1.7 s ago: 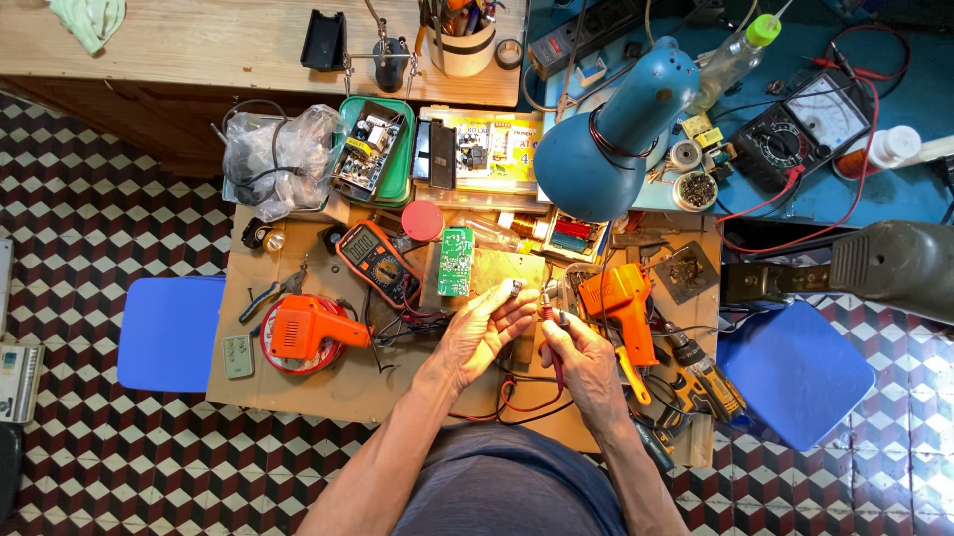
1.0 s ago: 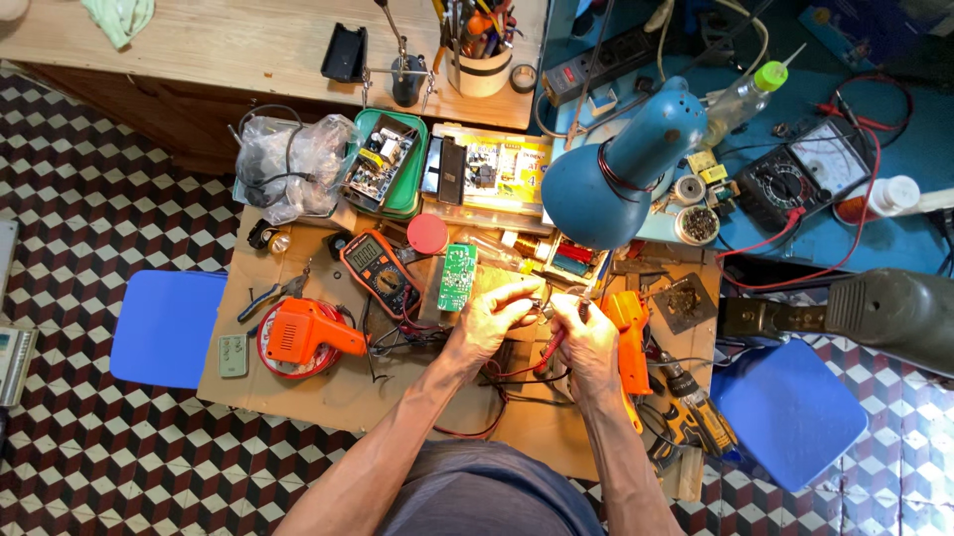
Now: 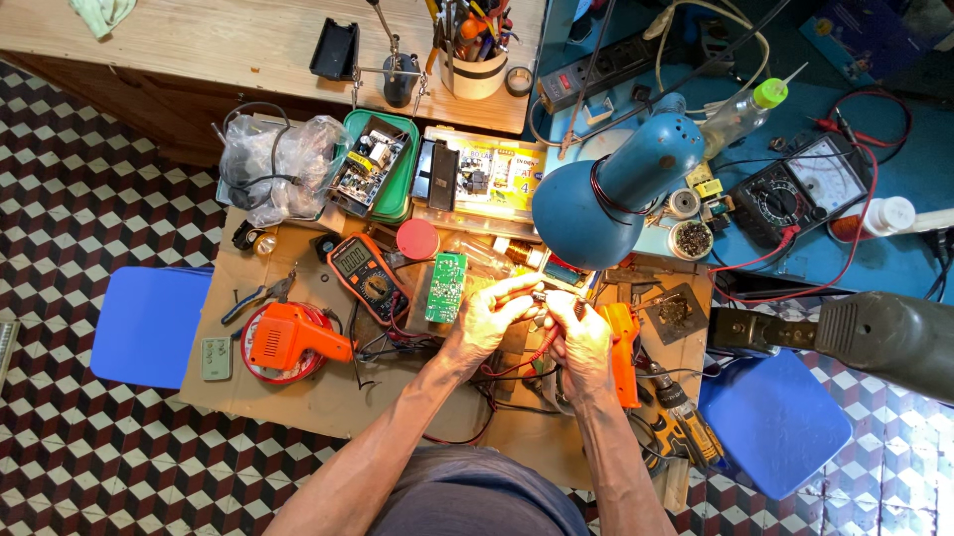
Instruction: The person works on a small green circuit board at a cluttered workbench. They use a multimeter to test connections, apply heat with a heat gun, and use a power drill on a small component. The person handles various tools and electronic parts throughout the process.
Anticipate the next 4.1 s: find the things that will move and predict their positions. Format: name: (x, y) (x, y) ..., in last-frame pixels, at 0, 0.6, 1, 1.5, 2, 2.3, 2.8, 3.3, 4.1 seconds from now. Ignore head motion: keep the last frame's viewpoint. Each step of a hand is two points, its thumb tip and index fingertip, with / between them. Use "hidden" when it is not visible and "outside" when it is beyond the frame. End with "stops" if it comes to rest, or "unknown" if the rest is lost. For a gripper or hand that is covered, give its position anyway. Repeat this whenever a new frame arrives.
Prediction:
red and black multimeter test probes: (546, 342) (543, 343) (542, 344) (536, 375) stops
small dark electronic component: (538, 296) (536, 299) (532, 298) (519, 297) (524, 305) (522, 307) (526, 314) stops
left hand: (528, 302)/(539, 278) (525, 301)/(535, 280) (525, 307)/(535, 282) (504, 294)/(515, 285) (507, 300)/(521, 296) (506, 299)/(518, 298) (513, 303)/(521, 296) (512, 307)/(523, 298) (520, 312)/(525, 302)
right hand: (556, 305)/(554, 312) (552, 304)/(550, 317) (549, 306)/(547, 317) (537, 335)/(531, 324) (525, 337)/(512, 332) (523, 340)/(510, 339) (523, 341)/(513, 348) (539, 342)/(532, 328) (539, 332)/(531, 318)

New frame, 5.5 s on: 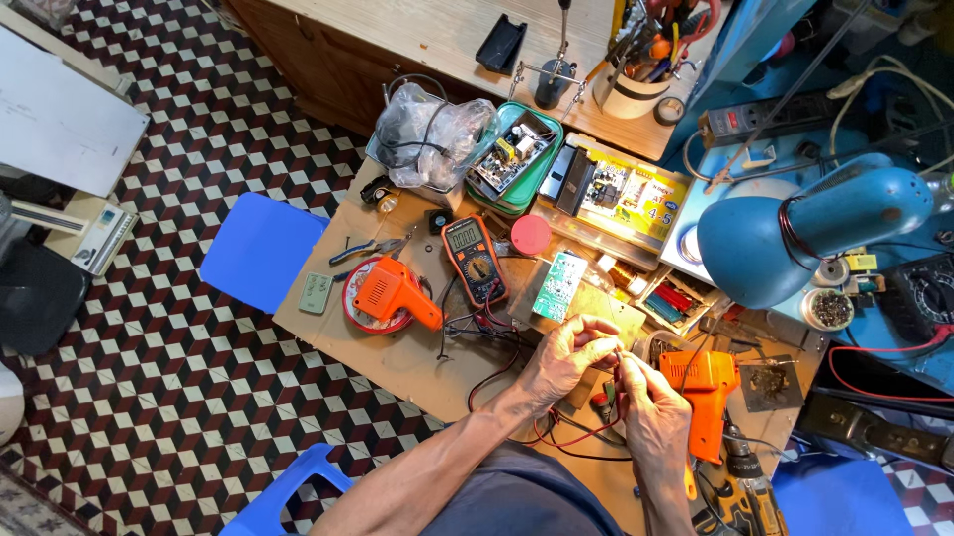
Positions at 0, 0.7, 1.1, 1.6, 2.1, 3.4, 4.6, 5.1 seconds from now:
red and black multimeter test probes: (617, 399) (610, 399) (609, 399) (611, 399) (612, 400) (610, 400) (590, 408) (570, 428)
small dark electronic component: (617, 350) (599, 348) (600, 348) (601, 348) (600, 347) (599, 349) (597, 362) (595, 368)
left hand: (607, 342)/(614, 333) (590, 340)/(596, 330) (590, 340)/(596, 329) (592, 340)/(598, 330) (591, 340)/(596, 331) (591, 341)/(596, 332) (586, 347)/(592, 338) (594, 355)/(595, 360)
right hand: (627, 366)/(618, 356) (610, 361)/(600, 353) (611, 361)/(601, 352) (611, 360)/(602, 352) (611, 362)/(601, 352) (611, 362)/(602, 351) (594, 375)/(592, 380) (607, 381)/(603, 371)

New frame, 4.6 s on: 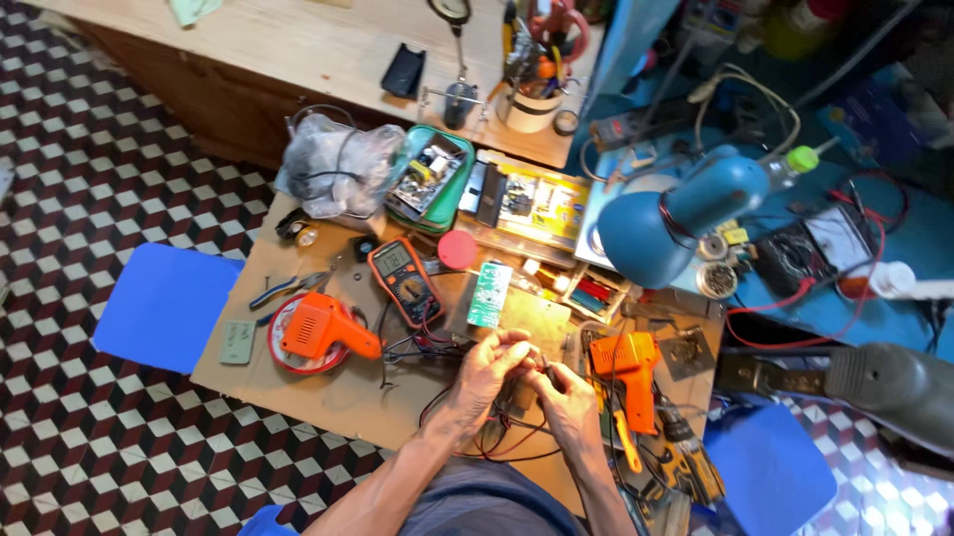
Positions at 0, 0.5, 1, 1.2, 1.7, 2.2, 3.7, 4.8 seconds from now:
green circuit board: (489, 293) (489, 293) (489, 293) (489, 293) (513, 276) (508, 290) (583, 312) (556, 307)
red and black multimeter test probes: (543, 405) (527, 429) (530, 438) stops
left hand: (523, 347)/(528, 337) (533, 353)/(535, 357) (560, 343)/(564, 342) (544, 327)/(544, 316) (515, 295)/(490, 266) (524, 307)/(504, 278) (564, 319)/(574, 316) (532, 302)/(562, 315)
right hand: (536, 372)/(536, 378) (549, 376)/(545, 366) (613, 342)/(610, 339) (719, 281)/(723, 276) (735, 219)/(744, 212) (758, 235)/(763, 228) (614, 306)/(605, 299) (581, 318)/(572, 307)

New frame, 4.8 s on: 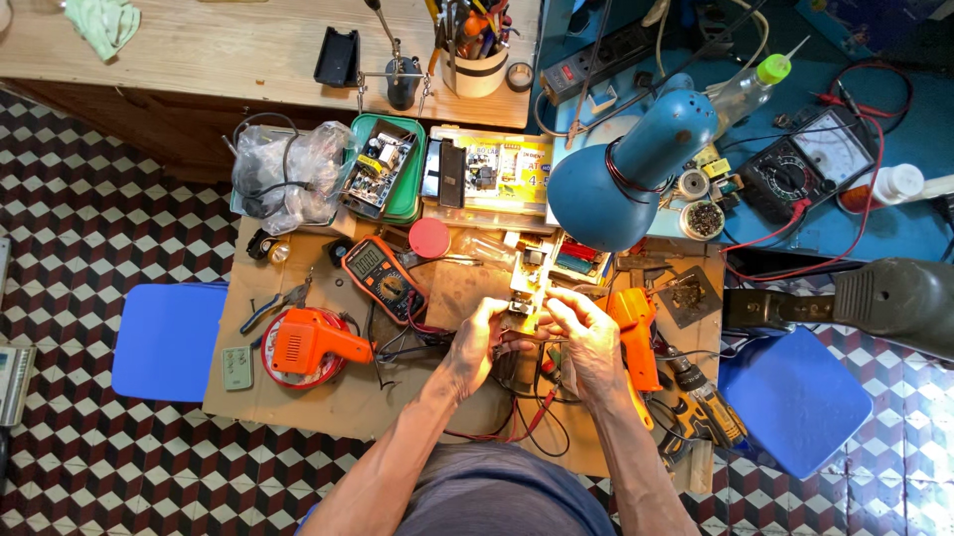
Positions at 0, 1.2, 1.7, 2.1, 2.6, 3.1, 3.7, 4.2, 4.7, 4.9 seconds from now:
green circuit board: (529, 293) (528, 298) (513, 319) (504, 325) (498, 333) (463, 318) (423, 314) (429, 322) (444, 341) (444, 343)
yellow and black cordless drill: (701, 406) (701, 406) (701, 406) (701, 406) (701, 406) (701, 406) (701, 406) (689, 408) (684, 414) (690, 424)
left hand: (499, 298)/(536, 304) (500, 302)/(529, 306) (487, 321)/(497, 298) (450, 306)/(453, 305) (487, 319)/(489, 306) (462, 309)/(461, 299) (429, 302)/(426, 289) (441, 309)/(442, 300) (465, 325)/(462, 312) (463, 327)/(461, 315)
right hand: (554, 304)/(545, 292) (545, 313)/(541, 300) (551, 305)/(542, 297) (550, 338)/(536, 337) (533, 342)/(529, 339) (507, 372)/(520, 345) (696, 433)/(679, 433) (666, 451)/(666, 449) (701, 442)/(695, 434) (702, 445)/(696, 443)

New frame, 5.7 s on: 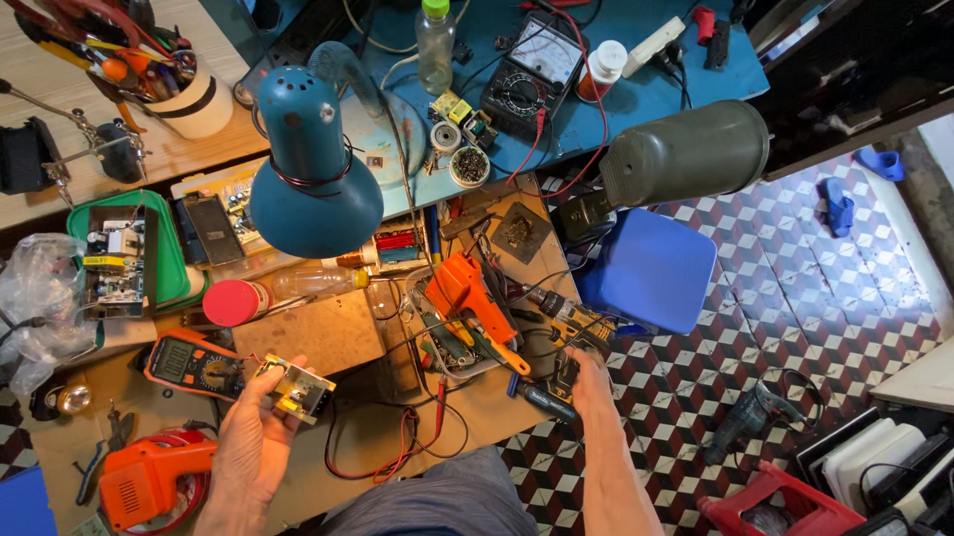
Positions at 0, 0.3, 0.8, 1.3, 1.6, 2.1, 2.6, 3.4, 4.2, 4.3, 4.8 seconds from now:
green circuit board: (294, 389) (296, 391) (316, 356) (345, 339) (335, 333) (326, 341) (328, 339) (323, 341) stops
yellow and black cordless drill: (572, 331) (577, 338) (652, 401) (616, 402) (475, 382) (431, 378) (417, 374) stops
left hand: (272, 373)/(277, 362) (275, 375)/(280, 363) (303, 346)/(301, 336) (308, 327)/(312, 321) (307, 324)/(316, 314) (288, 330)/(302, 322) (297, 329)/(302, 320) (292, 332)/(294, 324) stops
right hand: (574, 345)/(571, 344) (577, 344)/(573, 343) (647, 426)/(668, 423) (602, 401)/(602, 365) (471, 399)/(472, 362) (421, 391)/(426, 367) (408, 386)/(410, 359) (409, 386)/(414, 362) (414, 384)/(422, 362) (413, 384)/(419, 359) (419, 378)/(422, 351)

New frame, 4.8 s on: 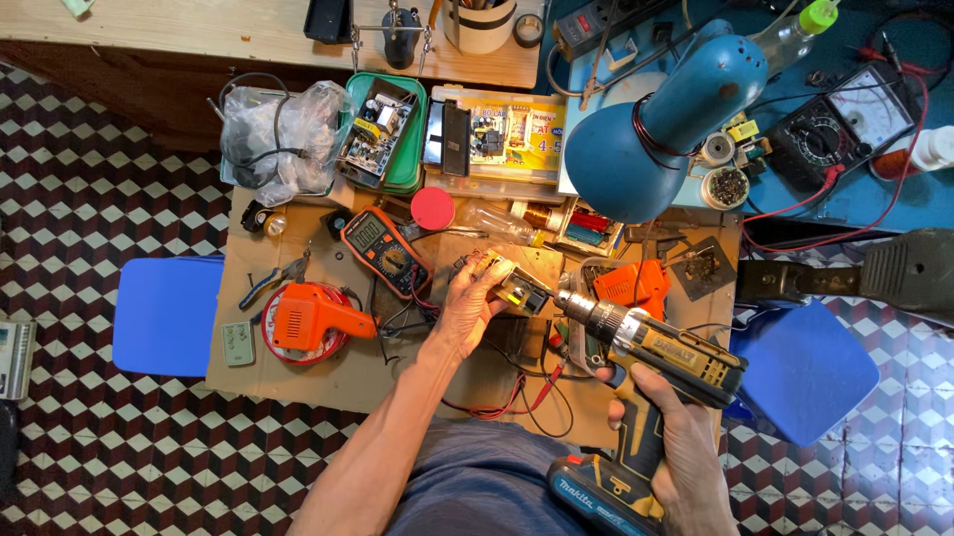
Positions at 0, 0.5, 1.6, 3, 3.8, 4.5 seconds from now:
left hand: (499, 266)/(500, 250) (497, 266)/(499, 249) (485, 261)/(495, 256) (501, 283)/(500, 269) stops

